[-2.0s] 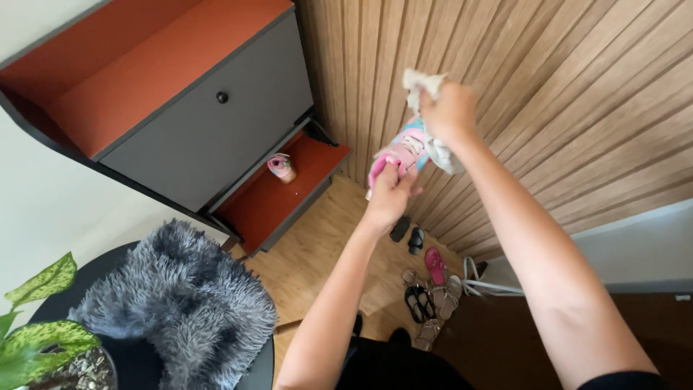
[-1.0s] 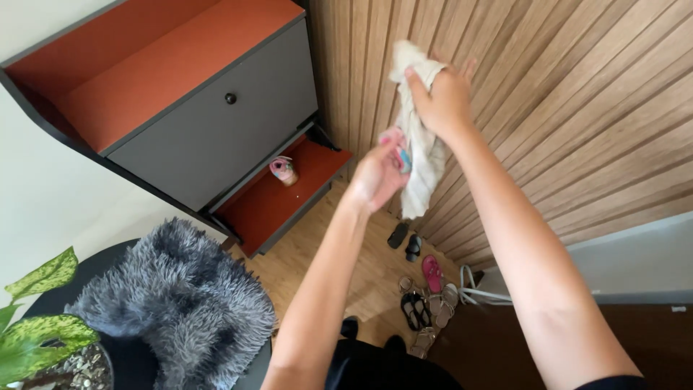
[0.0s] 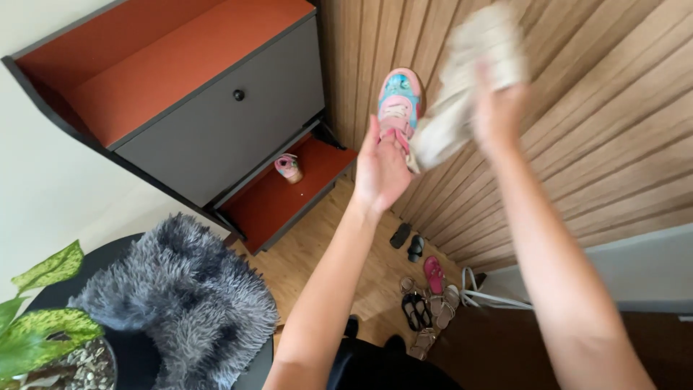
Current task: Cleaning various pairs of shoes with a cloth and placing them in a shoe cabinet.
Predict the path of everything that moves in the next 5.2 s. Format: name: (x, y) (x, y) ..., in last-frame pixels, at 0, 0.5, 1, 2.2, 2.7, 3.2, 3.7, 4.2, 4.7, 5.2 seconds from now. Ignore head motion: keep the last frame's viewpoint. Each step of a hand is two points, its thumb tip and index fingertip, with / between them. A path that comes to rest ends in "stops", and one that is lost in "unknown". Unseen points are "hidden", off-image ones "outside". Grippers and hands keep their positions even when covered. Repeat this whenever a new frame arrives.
white cloth: (468, 81) (420, 147) (463, 135) (410, 124) (422, 137) (422, 112) (436, 141) (403, 129) (313, 187) (354, 191)
pink and blue child's sneaker: (397, 110) (386, 98) (417, 121) (370, 116) (375, 126) (374, 136) (395, 142) (349, 150) (307, 166) (297, 204)
left hand: (373, 117)/(419, 113) (370, 107)/(391, 101) (404, 128)/(403, 139) (402, 156)/(396, 154) (409, 153)/(410, 151) (402, 133)/(407, 135) (413, 142)/(413, 152) (307, 152)/(347, 151) (290, 193)/(310, 185) (263, 204)/(287, 201)
right hand: (476, 65)/(475, 53) (425, 123)/(411, 134) (492, 88)/(491, 92) (419, 120)/(415, 104) (418, 119)/(409, 102) (401, 124)/(408, 99) (450, 107)/(449, 98) (409, 93)/(414, 96) (311, 210)/(320, 198) (348, 187)/(332, 172)

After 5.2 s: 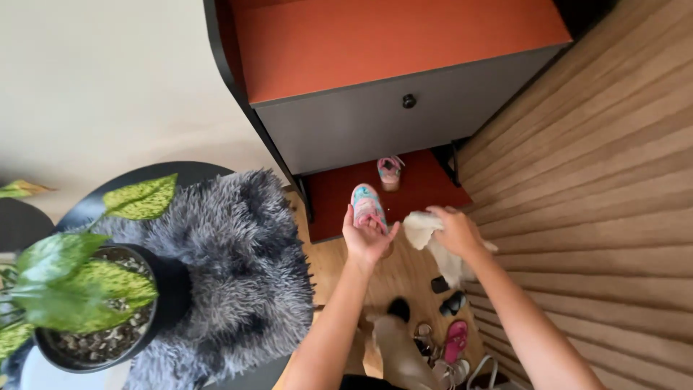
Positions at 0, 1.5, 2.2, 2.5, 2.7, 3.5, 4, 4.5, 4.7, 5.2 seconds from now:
white cloth: (439, 244) (416, 198) (442, 210) (446, 275) (449, 306) (390, 334) (381, 357) (413, 337) (440, 336) (461, 353)
pink and blue child's sneaker: (368, 209) (393, 158) (421, 179) stops
pink and blue child's sneaker: (390, 172) (419, 153) (441, 174) stops
black strap shoe: (407, 353) (407, 353) (407, 353) (407, 353) (407, 353) (407, 353) (407, 353) (428, 314) (455, 305) (468, 304)
black strap shoe: (419, 357) (419, 357) (419, 357) (419, 357) (419, 357) (419, 357) (414, 340) (448, 331) (483, 332) (523, 354)
left hand: (347, 206)/(367, 211) (402, 175)/(398, 163) (435, 215)/(435, 186) (437, 260)/(445, 254) (435, 289)/(444, 287) (394, 326)/(400, 320) (384, 309)/(387, 305) (422, 322)/(418, 308) (454, 319)/(447, 310) (481, 313)/(485, 319)
right hand: (435, 235)/(428, 210) (422, 172)/(423, 164) (438, 212)/(448, 193) (454, 267)/(463, 260) (464, 302)/(463, 300) (399, 331)/(397, 335) (401, 341)/(407, 340) (428, 331)/(434, 334) (458, 330)/(467, 330) (500, 342)/(491, 342)

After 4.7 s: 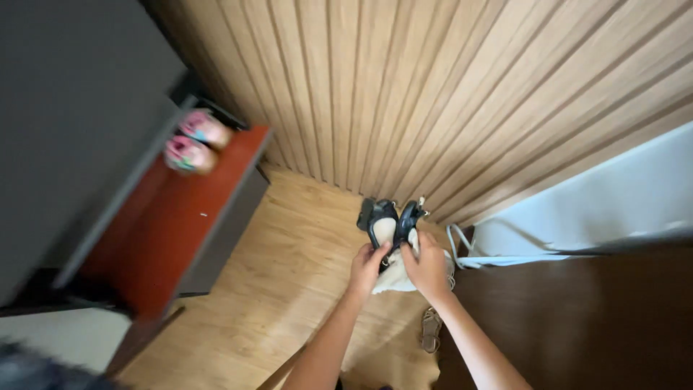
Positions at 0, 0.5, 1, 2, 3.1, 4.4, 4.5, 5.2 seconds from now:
white cloth: (396, 275) (396, 284) (530, 222) (497, 97) outside outside outside outside
black strap shoe: (382, 227) (335, 218) (370, 272) (544, 183) (570, 171) (441, 219) (424, 203) outside
left hand: (390, 242)/(381, 241) (355, 211)/(374, 211) (374, 215)/(422, 206) (464, 161)/(449, 172) (442, 185)/(443, 188) (484, 160)/(444, 154) (470, 158)/(436, 156) (496, 127)/(441, 136)
right hand: (402, 248)/(410, 237) (410, 215)/(411, 226) (609, 64)/(582, 78) (479, 147)/(499, 78) outside outside outside outside

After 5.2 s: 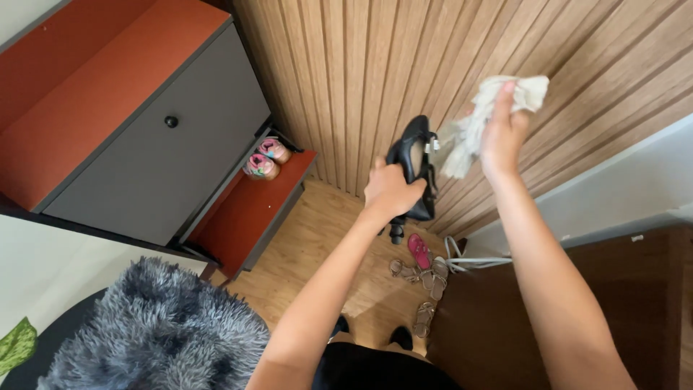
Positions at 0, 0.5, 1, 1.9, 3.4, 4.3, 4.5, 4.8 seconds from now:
white cloth: (485, 117) (425, 108) (422, 138) (439, 150) (386, 140) (420, 113) (393, 169) (400, 144)
black strap shoe: (395, 163) (401, 150) (386, 148) (367, 136) (354, 124) (369, 173) (346, 151) (358, 156)
black strap shoe: (417, 165) (421, 166) (406, 152) (392, 136) (384, 145) (391, 160) (368, 151) (392, 169)
left hand: (425, 185)/(407, 183) (423, 181)/(405, 174) (411, 169)/(398, 167) (400, 147)/(385, 147) (353, 113)/(357, 131) (381, 130)/(374, 146) (383, 134)/(371, 152) (380, 138)/(369, 154)
right hand: (492, 89)/(479, 91) (429, 111)/(435, 104) (413, 153)/(416, 146) (410, 146)/(414, 139) (396, 150)/(387, 116) (404, 110)/(412, 107) (393, 177)/(390, 148) (405, 152)/(404, 145)

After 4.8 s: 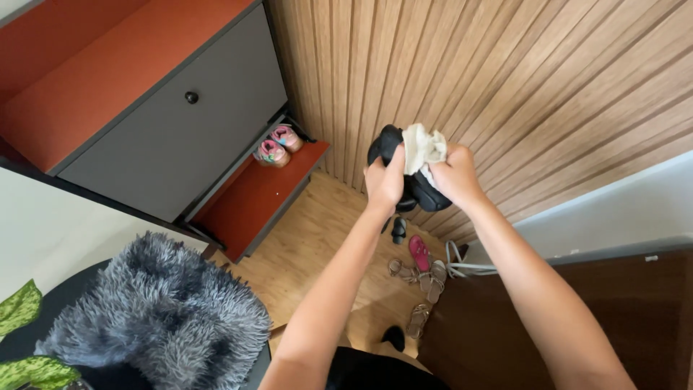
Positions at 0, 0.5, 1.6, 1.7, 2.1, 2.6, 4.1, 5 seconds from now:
white cloth: (423, 149) (416, 153) (427, 162) (417, 157) (432, 134) (424, 128) (449, 119) (437, 146)
black strap shoe: (381, 157) (362, 132) (397, 127) (398, 136) (413, 192) (414, 196) (401, 163) (400, 170)
black strap shoe: (414, 173) (388, 141) (422, 188) (425, 192) (421, 167) (416, 161) (431, 172) (429, 186)
left hand: (407, 141)/(391, 156) (401, 120)/(375, 135) (408, 124)/(429, 152) (410, 130)/(432, 158) (409, 138)/(430, 167) (419, 141)/(431, 174) (442, 165)/(422, 163) (418, 153)/(414, 164)
right hand: (428, 158)/(427, 150) (426, 165)/(419, 145) (430, 147)/(446, 103) (408, 169)/(418, 113) (426, 141)/(434, 114) (425, 132)/(429, 138) (444, 115)/(442, 115) (440, 169)/(440, 141)

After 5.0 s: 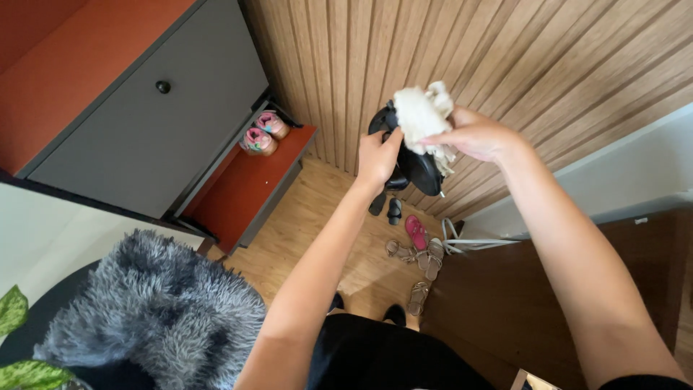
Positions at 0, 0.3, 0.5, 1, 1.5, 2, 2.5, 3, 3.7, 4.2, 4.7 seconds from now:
white cloth: (424, 119) (437, 86) (471, 105) (417, 111) (409, 111) (465, 105) (420, 113) (432, 113) (485, 60) (465, 93) (447, 87)
black strap shoe: (388, 146) (388, 153) (368, 135) (357, 114) (362, 121) (383, 150) (399, 162) (403, 154) (393, 126) (399, 147) (392, 156)
black strap shoe: (418, 160) (421, 147) (400, 134) (395, 133) (394, 131) (404, 126) (422, 149) (424, 141) (445, 115) (423, 112) (417, 131)
left hand: (405, 127)/(402, 140) (408, 119)/(405, 139) (391, 107)/(388, 125) (392, 102)/(378, 117) (393, 107)/(380, 124) (382, 101)/(378, 123) (398, 114)/(388, 135) (399, 113)/(408, 136) (442, 164)/(409, 141) (441, 155)/(418, 154) (435, 169)/(408, 156)
right hand: (429, 142)/(426, 114) (440, 96)/(436, 100) (471, 102)/(457, 89) (403, 138)/(414, 122) (397, 140)/(413, 116) (472, 81)/(439, 89) (405, 130)/(422, 116) (427, 121)/(429, 122) (498, 59)/(479, 65) (451, 106)/(452, 98) (420, 93)/(434, 91)

